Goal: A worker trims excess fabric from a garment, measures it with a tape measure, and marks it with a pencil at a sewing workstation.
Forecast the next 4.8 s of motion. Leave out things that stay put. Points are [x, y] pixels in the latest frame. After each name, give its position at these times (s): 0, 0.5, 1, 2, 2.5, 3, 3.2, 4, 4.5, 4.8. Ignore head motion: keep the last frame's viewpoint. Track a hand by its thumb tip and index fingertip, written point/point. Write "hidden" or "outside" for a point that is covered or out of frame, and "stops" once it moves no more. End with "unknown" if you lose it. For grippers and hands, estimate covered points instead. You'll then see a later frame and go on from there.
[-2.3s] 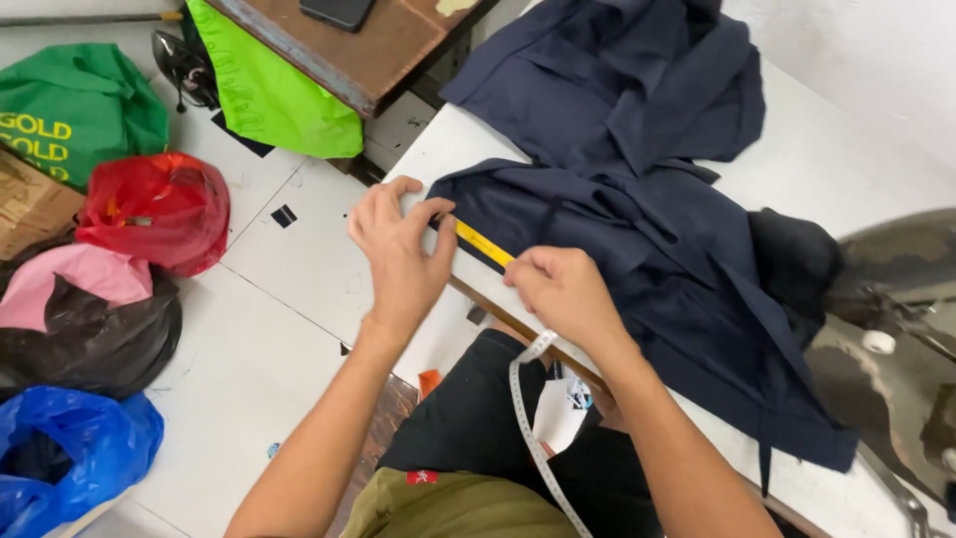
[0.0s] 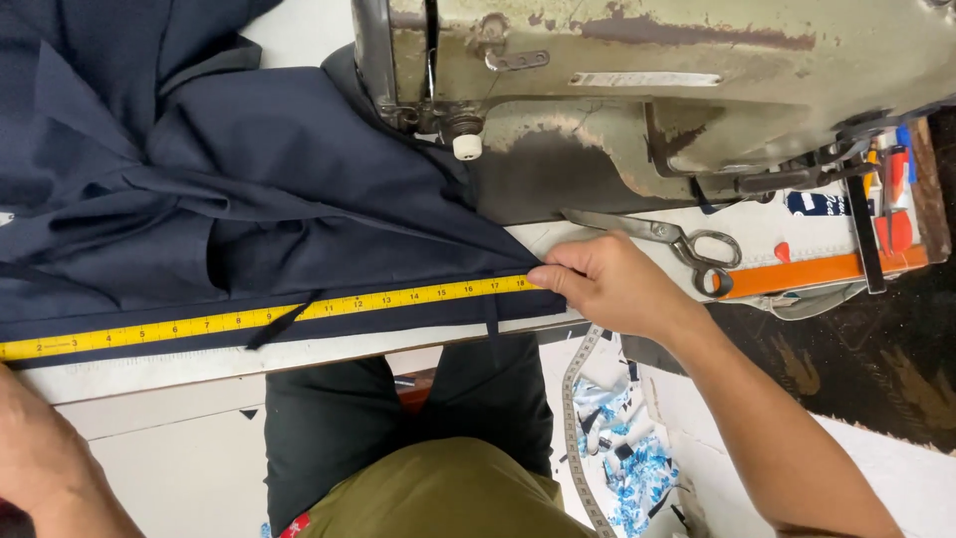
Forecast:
navy blue trousers: [239, 194] [222, 213] [236, 202] [354, 226] [281, 203] [276, 205] [276, 205] [276, 203] [258, 196] [178, 179]
yellow and white tape measure: [373, 300] [355, 310] [368, 303] [448, 299] [399, 294] [383, 297] [381, 294] [382, 293] [387, 306] [299, 326]
red tailor's chalk: [781, 251] [781, 251] [781, 251] [787, 251] [730, 262] [537, 258] [535, 258] [531, 262] [764, 238] [766, 245]
right hand: [536, 277]/[553, 299] [540, 278]/[571, 297] [525, 276]/[565, 295] [765, 244]/[775, 235] [735, 261]/[738, 257] [542, 269]/[545, 269] [544, 269]/[539, 270] [536, 270]/[541, 281] [765, 238]/[758, 254] [774, 246]/[795, 239]

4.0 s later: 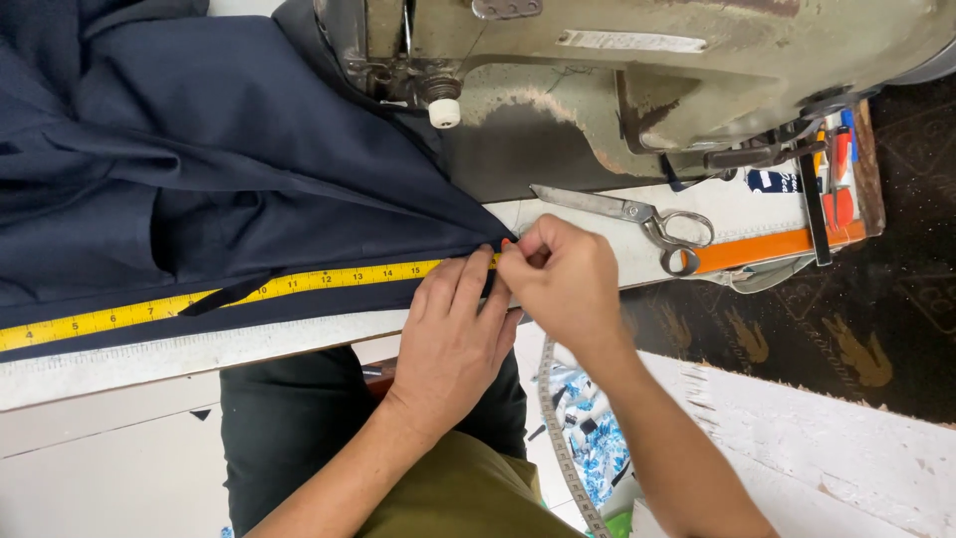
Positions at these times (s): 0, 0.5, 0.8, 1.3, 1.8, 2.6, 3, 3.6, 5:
navy blue trousers: [224, 179] [203, 170] [102, 149] [102, 149] outside [64, 227] [65, 158] [39, 181] [39, 181]
yellow and white tape measure: [351, 276] [358, 290] [259, 314] outside outside outside outside [340, 517] outside
red tailor's chalk: [505, 242] [729, 216] [729, 220] [730, 226] stops
left hand: [513, 308]/[506, 269] [516, 312]/[512, 268] [490, 363]/[495, 362] outside unknown
right hand: [512, 250]/[517, 261] [731, 214]/[724, 230] [737, 223]/[756, 215] [296, 429]/[268, 393] outside [349, 245]/[368, 253] [437, 200]/[441, 193] [363, 459]/[368, 465] [182, 444]/[177, 455]

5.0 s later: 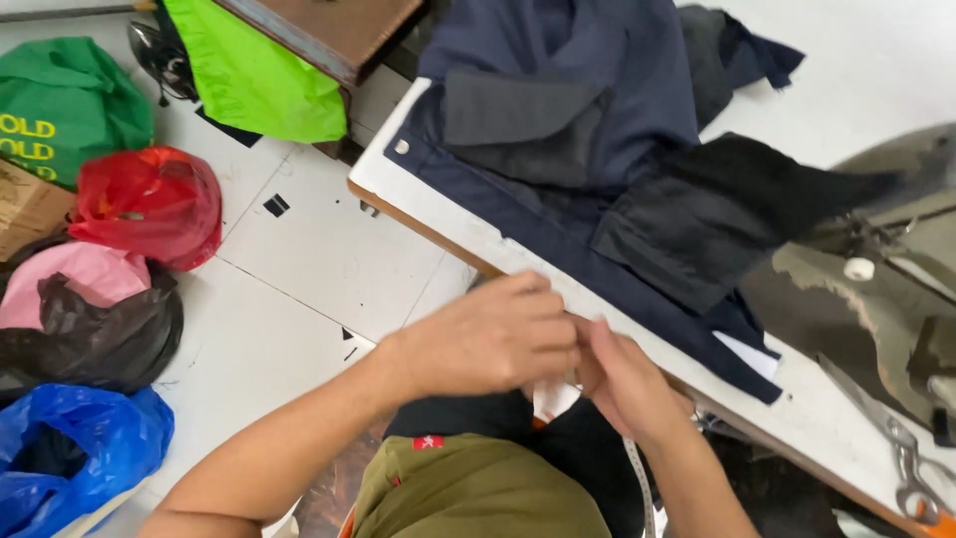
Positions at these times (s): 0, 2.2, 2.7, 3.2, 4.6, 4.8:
navy blue trousers: [605, 157] [622, 171] [634, 171] [620, 175] [652, 194] [618, 181]
yellow and white tape measure: [635, 463] [637, 298] [635, 304] [637, 309] [656, 307] [633, 297]
yellow pencil: hidden outside outside outside outside [834, 413]
right hand: [589, 324]/[542, 331] [734, 354]/[725, 361] [736, 375]/[734, 389] [718, 363]/[754, 395] outside [854, 446]/[866, 436]

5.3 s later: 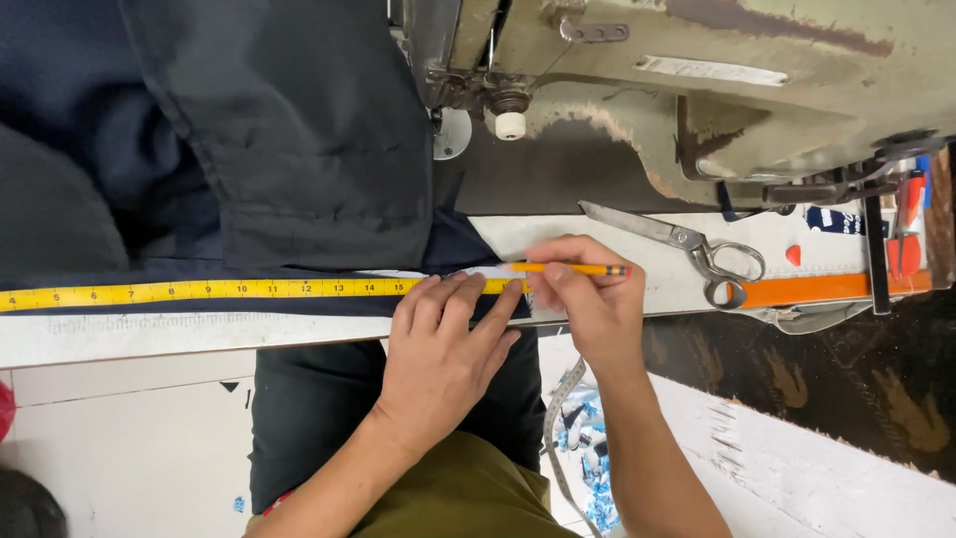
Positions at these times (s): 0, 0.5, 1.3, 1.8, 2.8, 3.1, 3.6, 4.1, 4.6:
navy blue trousers: [209, 164] [234, 159] [338, 175] [128, 183] outside outside outside [29, 152] [219, 89]
yellow and white tape measure: [351, 287] [338, 292] [339, 280] [304, 446] stops
yellow pencil: [565, 269] [560, 270] outside outside hidden hidden hidden hidden hidden
left hand: [512, 331]/[519, 286] [517, 321]/[515, 284] [514, 331]/[526, 325] [325, 359]/[310, 296] unknown
right hand: [538, 269]/[530, 260] [529, 271]/[510, 271] [945, 235]/outside [659, 358]/[674, 318] [5, 288]/[63, 219] [138, 322]/[124, 202] [197, 352]/[193, 283] [186, 458]/[191, 336] [303, 438]/[288, 327]

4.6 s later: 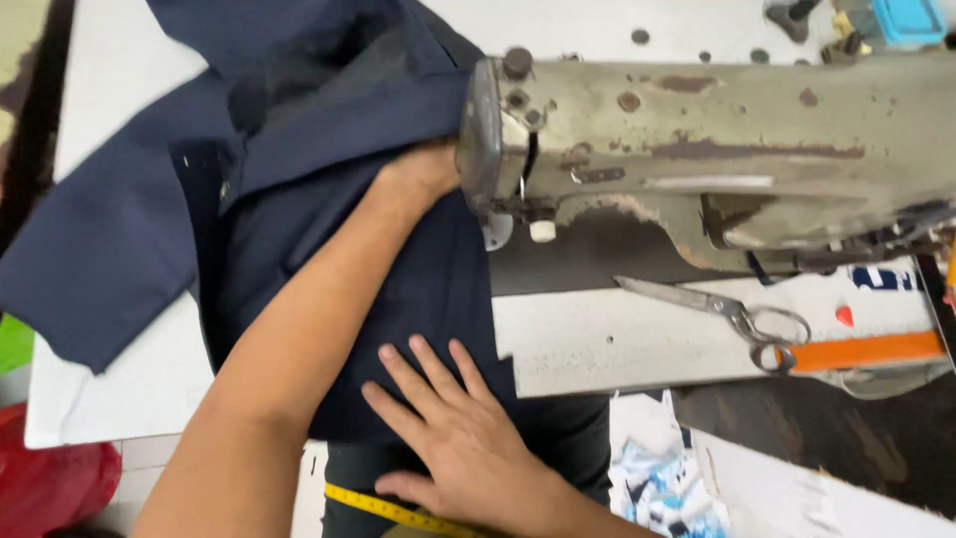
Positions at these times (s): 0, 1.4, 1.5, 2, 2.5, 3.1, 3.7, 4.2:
navy blue trousers: [321, 202] [364, 180] [363, 181] [318, 182] [345, 182] [285, 202] [312, 227] [275, 264]
left hand: [481, 145]/[455, 151] outside outside [398, 269]/[422, 256] [462, 195]/[458, 193] [283, 255]/[253, 245] [213, 308]/[224, 302] [429, 372]/[430, 291]
right hand: [377, 483]/[366, 385] [424, 406]/[406, 349] [424, 407]/[407, 348] [431, 368]/[423, 323] [416, 384]/[406, 318] [404, 395]/[400, 329] [416, 397]/[420, 328] [479, 380]/[468, 355]

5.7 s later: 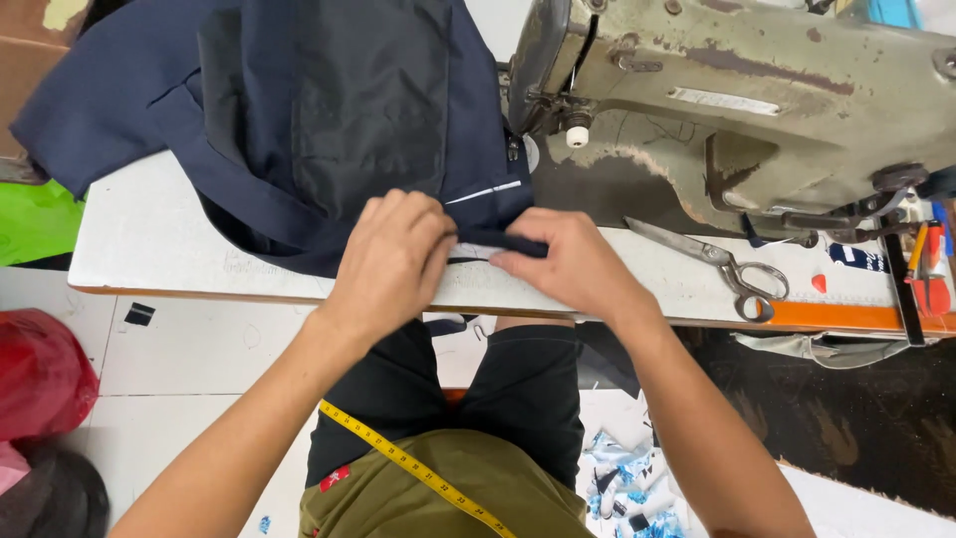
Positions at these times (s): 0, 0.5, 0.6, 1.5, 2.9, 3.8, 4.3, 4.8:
navy blue trousers: [329, 134] [344, 145] [345, 144] [342, 144] [371, 143] [351, 148] [391, 128] [310, 121]
left hand: [453, 244]/[450, 240] [497, 294]/[488, 252] [496, 272]/[488, 247] [465, 278]/[468, 263] [471, 257]/[480, 242] [248, 283]/[290, 244] outside [16, 173]/[22, 235]
right hand: [495, 255]/[497, 245] [514, 275]/[506, 264] [515, 276]/[508, 267] [515, 276]/[500, 260] [479, 347]/[492, 281] [487, 330]/[482, 278] [477, 325]/[481, 276] [475, 330]/[481, 274]

